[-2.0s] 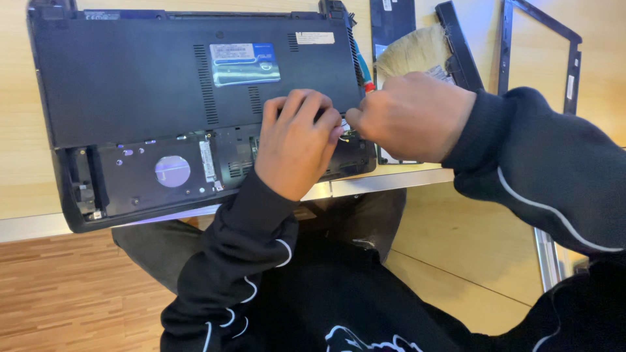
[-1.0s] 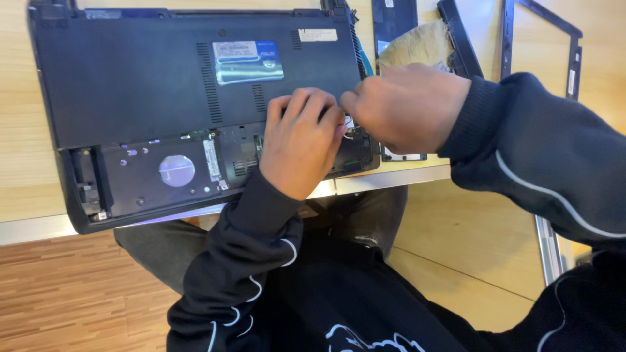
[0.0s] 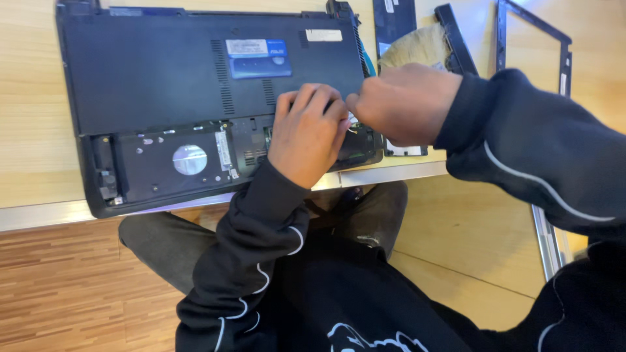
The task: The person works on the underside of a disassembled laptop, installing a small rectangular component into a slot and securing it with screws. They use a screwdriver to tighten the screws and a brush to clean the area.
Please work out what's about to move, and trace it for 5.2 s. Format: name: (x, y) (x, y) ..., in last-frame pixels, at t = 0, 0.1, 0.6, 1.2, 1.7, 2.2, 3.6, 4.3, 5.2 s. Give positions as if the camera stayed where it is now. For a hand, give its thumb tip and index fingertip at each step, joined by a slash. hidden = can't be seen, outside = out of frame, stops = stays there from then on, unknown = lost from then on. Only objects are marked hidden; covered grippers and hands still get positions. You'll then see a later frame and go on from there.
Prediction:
red precision screwdriver: hidden hidden (392, 109) (393, 21) (368, 36) stops
left hand: (344, 120)/(340, 115) (344, 117)/(341, 118) (348, 122)/(341, 122) (352, 113)/(349, 117) (353, 113)/(347, 116) (350, 107)/(346, 113) (345, 113)/(342, 112) stops
right hand: (383, 109)/(383, 116) (382, 106)/(390, 115) (391, 113)/(410, 107) (400, 30)/(403, 20) (366, 110)/(358, 97) (380, 109)/(371, 106) (365, 125)/(360, 122) (361, 128)/(365, 122) (363, 126)/(368, 118)

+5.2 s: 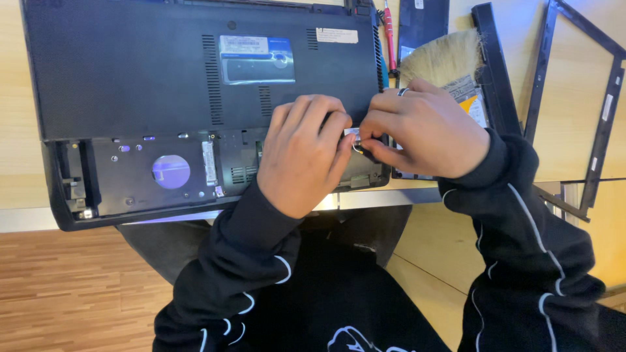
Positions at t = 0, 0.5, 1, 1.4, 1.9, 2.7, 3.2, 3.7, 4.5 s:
left hand: (350, 134)/(346, 131) (348, 137)/(342, 128) (343, 138)/(338, 122) (343, 138)/(337, 119) (346, 136)/(340, 121) (331, 123)/(327, 113) (341, 137)/(333, 115) (343, 136)/(333, 109) (350, 136)/(336, 107)
right hand: (370, 144)/(378, 137) (370, 146)/(377, 137) (367, 141)/(378, 114) (366, 142)/(382, 111) (365, 143)/(380, 111) (356, 137)/(356, 133) stops

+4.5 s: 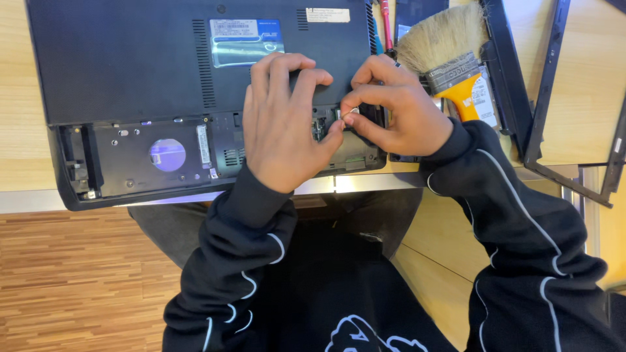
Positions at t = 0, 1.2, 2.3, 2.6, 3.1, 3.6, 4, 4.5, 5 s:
left hand: (341, 115)/(324, 84) (342, 120)/(333, 60) (337, 110)/(327, 58) (335, 109)/(331, 57) (337, 103)/(315, 64) (339, 106)/(316, 59) (337, 99)/(312, 51) (341, 93)/(312, 37) (336, 90)/(294, 31)
right hand: (344, 117)/(344, 111) (377, 108)/(366, 96) (366, 122)/(357, 107) (361, 121)/(352, 110) (370, 135)/(361, 111) (368, 142)/(356, 107) (372, 132)/(358, 104) (380, 139)/(362, 105) (364, 147)/(358, 92)

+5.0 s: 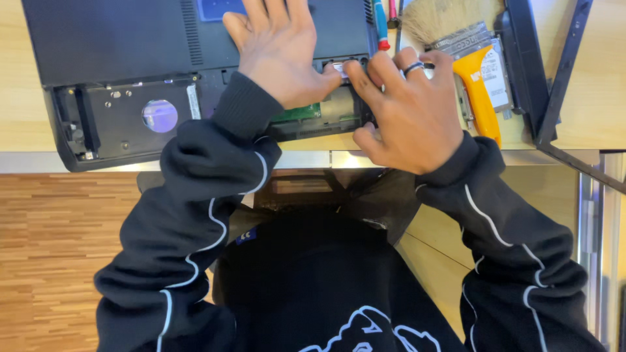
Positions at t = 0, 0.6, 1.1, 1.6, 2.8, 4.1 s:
left hand: (337, 62)/outside (336, 55)/(306, 3) (336, 47)/(304, 7) (295, 81)/(297, 71) (358, 130)/(328, 95) (109, 175)/(119, 162)
right hand: (361, 119)/(355, 60) (378, 95)/(367, 56) (394, 107)/(389, 52) (465, 108)/(454, 76) (445, 134)/(432, 109) (408, 24)/(417, 3)

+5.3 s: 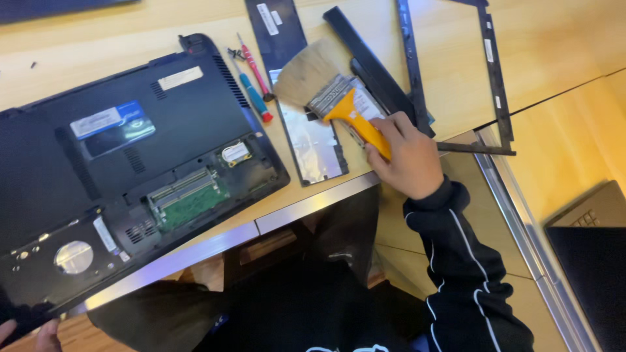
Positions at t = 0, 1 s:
paintbrush with yellow handle: (332, 98) (435, 35)
left hand: (53, 300)/(54, 290) (196, 229)/(192, 222)
right hand: (369, 145)/(372, 124) (456, 138)/(456, 124)

